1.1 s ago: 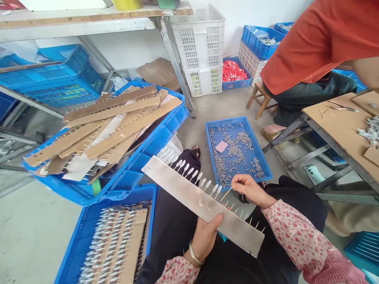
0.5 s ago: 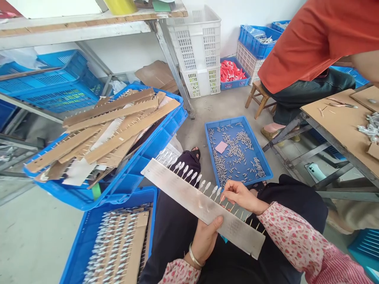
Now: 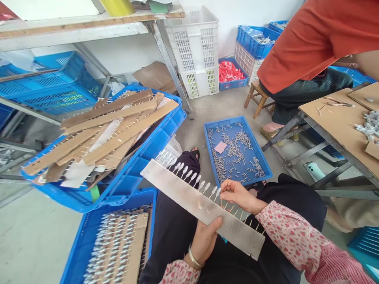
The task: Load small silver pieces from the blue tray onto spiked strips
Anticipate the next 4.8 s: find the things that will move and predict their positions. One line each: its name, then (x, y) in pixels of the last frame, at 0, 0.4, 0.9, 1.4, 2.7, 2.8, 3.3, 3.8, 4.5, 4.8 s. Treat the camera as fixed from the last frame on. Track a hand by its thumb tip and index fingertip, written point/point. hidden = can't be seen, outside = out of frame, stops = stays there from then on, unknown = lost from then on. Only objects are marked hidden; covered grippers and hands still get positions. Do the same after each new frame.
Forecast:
small silver piece: hidden hidden hidden hidden (229, 184) (232, 185) (225, 189) (224, 195) (223, 196) (221, 199)
left hand: (220, 216)/(219, 208) (220, 216)/(219, 208) (219, 218)/(218, 208) (219, 217)/(214, 201) (217, 216)/(216, 204) (214, 214)/(215, 204) (211, 212)/(216, 204) (214, 212)/(216, 204) stops
right hand: (219, 197)/(223, 192) (228, 195)/(227, 198) (227, 198)/(227, 204) (222, 201)/(223, 207) (230, 179)/(228, 177) (230, 178)/(229, 180) (227, 188)/(226, 186) (223, 192)/(227, 197) (221, 195)/(225, 200) (219, 200)/(221, 204)

